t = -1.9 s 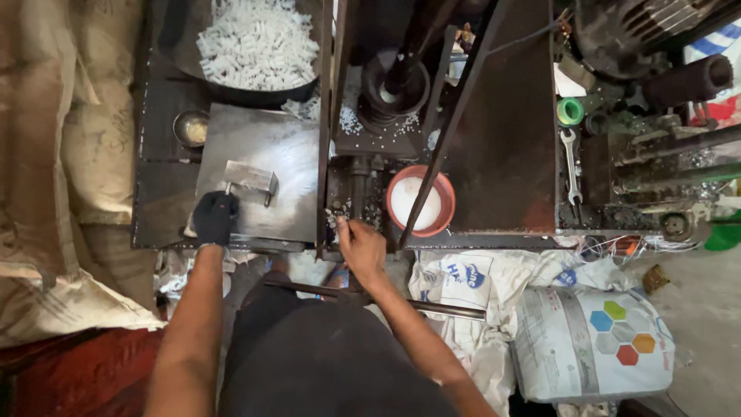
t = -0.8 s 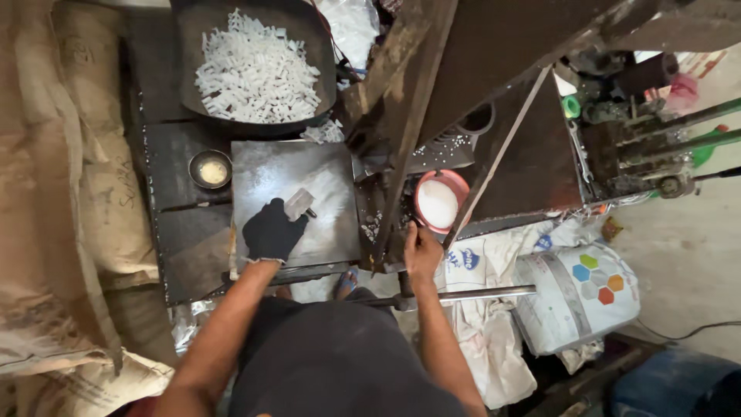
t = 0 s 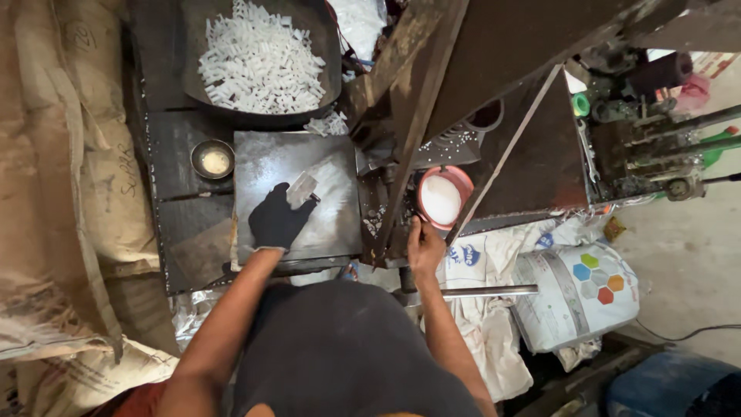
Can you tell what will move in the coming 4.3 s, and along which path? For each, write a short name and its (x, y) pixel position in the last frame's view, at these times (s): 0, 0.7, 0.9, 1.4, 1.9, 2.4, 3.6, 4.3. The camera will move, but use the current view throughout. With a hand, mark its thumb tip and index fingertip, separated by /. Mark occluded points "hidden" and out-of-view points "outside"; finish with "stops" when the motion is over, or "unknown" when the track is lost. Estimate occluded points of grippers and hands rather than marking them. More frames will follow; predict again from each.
flat steel mold half: hidden hidden hidden hidden hidden hidden (332, 226) (322, 201)
left hand: (313, 201)/(287, 190) (323, 270)/(321, 278) (356, 257)/(358, 253) (387, 180)/(377, 166) (383, 175)/(375, 176) (384, 166)/(377, 164) (287, 218)/(275, 209) (320, 217)/(300, 189)
right hand: (416, 219)/(418, 232) (435, 220)/(433, 226) (432, 224)/(432, 231) (439, 222)/(439, 232) (429, 225)/(434, 241) (427, 226)/(432, 241) (324, 233)/(346, 208) (398, 244)/(395, 238)

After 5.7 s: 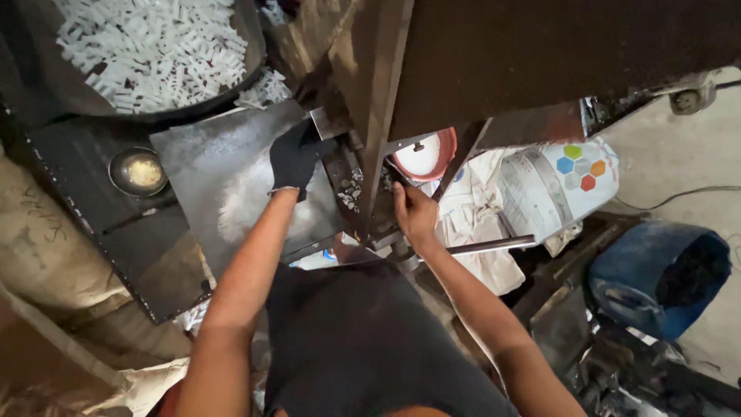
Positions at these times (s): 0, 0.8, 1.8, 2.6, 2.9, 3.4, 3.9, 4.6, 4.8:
steel mold block with pins: (323, 123) hidden (350, 146) stops
steel vise screw with T-bar handle: (411, 259) (411, 259) (404, 268) (408, 260) (402, 269) (414, 266) (428, 273) stops
left hand: (329, 145)/(313, 122) (312, 193)/(315, 195) (339, 312)/(310, 296) (337, 304)/(338, 293) (327, 315)/(307, 316) (325, 308)/(304, 301) (342, 253)/(320, 233) (388, 208)/(390, 207) (387, 206)/(391, 210)
right hand: (397, 185)/(403, 200) (433, 244)/(434, 240) (419, 252)/(409, 254) (508, 201)/(504, 199) (485, 202)/(484, 204) (492, 190)/(485, 193) (676, 146)/(683, 134) outside outside

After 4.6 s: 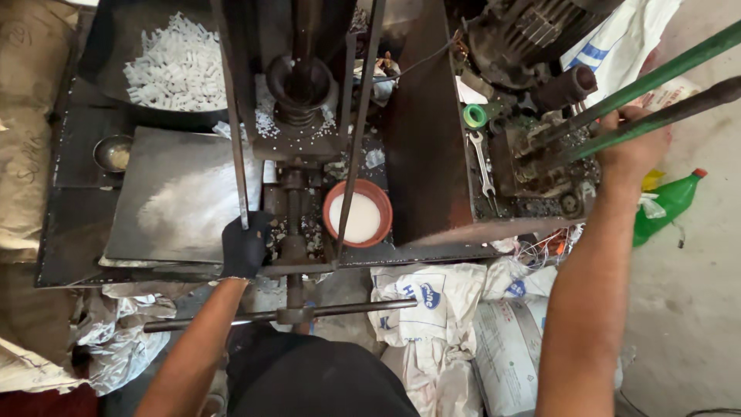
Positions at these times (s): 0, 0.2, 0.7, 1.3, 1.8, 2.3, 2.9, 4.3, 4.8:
black-handled control lever: (631, 141) (633, 145) (631, 147) (633, 150) (633, 149) (645, 158) (629, 211) (631, 186) (631, 186)
left hand: (263, 215)/(271, 221) (263, 213)/(272, 224) (267, 214)/(273, 219) (268, 215)/(276, 215) (269, 212)/(277, 216) (269, 215)/(276, 216) (257, 208)/(263, 214) (203, 332)/(192, 328) (201, 331)/(191, 324)
right hand: (614, 116)/(618, 114) (625, 107)/(630, 111) (631, 109)/(627, 113) (636, 107)/(633, 107) (635, 107)/(628, 124) (641, 116)/(638, 135) (620, 184)/(619, 197) (424, 283)/(412, 287) (427, 286)/(415, 294)

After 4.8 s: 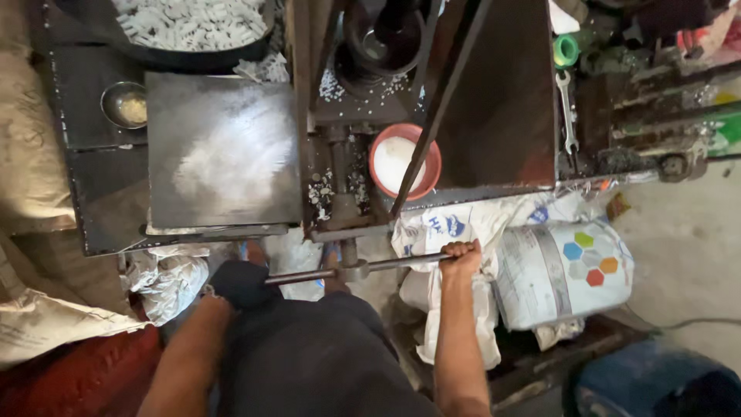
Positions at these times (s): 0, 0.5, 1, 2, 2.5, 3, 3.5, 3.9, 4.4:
steel mold block with pins: (312, 122) (312, 122) hidden hidden hidden (212, 164) stops
left hand: (272, 297)/(259, 289) (296, 279)/(289, 269) (225, 200)/(232, 198) (313, 123)/(303, 94) (287, 127)/(273, 94) (220, 179)/(183, 152) (216, 185)/(183, 159) stops
right hand: (481, 238)/(471, 248) (354, 305)/(357, 319) (218, 275)/(228, 278) (354, 125)/(348, 131) (330, 122)/(325, 122) (332, 128)/(330, 129) (337, 127)/(346, 125) stops

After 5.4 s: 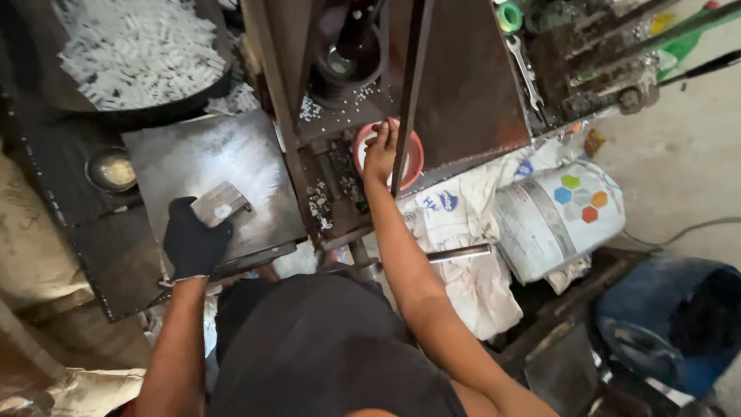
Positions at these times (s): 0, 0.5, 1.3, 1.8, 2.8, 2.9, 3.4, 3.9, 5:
steel mold block with pins: (219, 204) (209, 202) (206, 207) (206, 207) (212, 197) (199, 207) (229, 219) (238, 212) (261, 206)
flat steel mold half: (234, 210) (222, 206) (226, 225) (244, 221) (268, 138) (268, 138) (268, 138) hidden hidden
left hand: (229, 221)/(193, 202) (233, 208)/(189, 202) (188, 264)/(190, 256) (252, 230)/(237, 216) (227, 194)/(216, 178) (221, 232)/(190, 184) (208, 199)/(226, 198) (251, 241)/(226, 180) (265, 226)/(258, 185)
right hand: (384, 129)/(388, 121) (316, 225)/(318, 231) (213, 244)/(240, 195) (273, 255)/(271, 248) (334, 199)/(340, 206) (332, 199)/(339, 205) (337, 195)/(342, 201) stops

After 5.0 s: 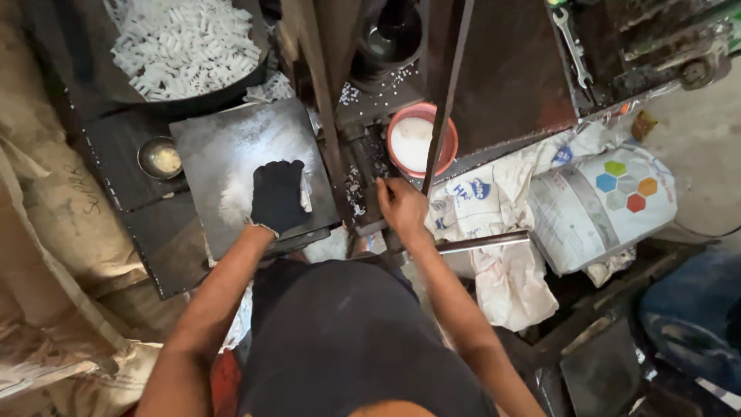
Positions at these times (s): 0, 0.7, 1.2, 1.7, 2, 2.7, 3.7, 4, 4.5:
steel mold block with pins: (303, 190) (253, 193) (251, 196) (251, 195) (251, 195) (248, 194) (254, 195) (251, 201) (243, 205)
small white molded plastic piece: hidden (258, 196) (268, 201) (295, 217) (290, 210) (283, 153) hidden hidden hidden
left hand: (307, 210)/(302, 169) (232, 165)/(232, 162) (227, 171)/(236, 177) (228, 170)/(235, 175) (227, 171)/(233, 175) (257, 229)/(214, 196) (264, 216)/(235, 195) (271, 221)/(242, 196) (256, 214)/(240, 201)
right hand: (380, 182)/(384, 184) (267, 204)/(274, 201) (270, 201)/(271, 211) (303, 220)/(299, 227) (299, 219)/(296, 221) (291, 158)/(289, 161) (300, 223)/(296, 213) (293, 218)/(265, 193) (249, 194)/(238, 188)

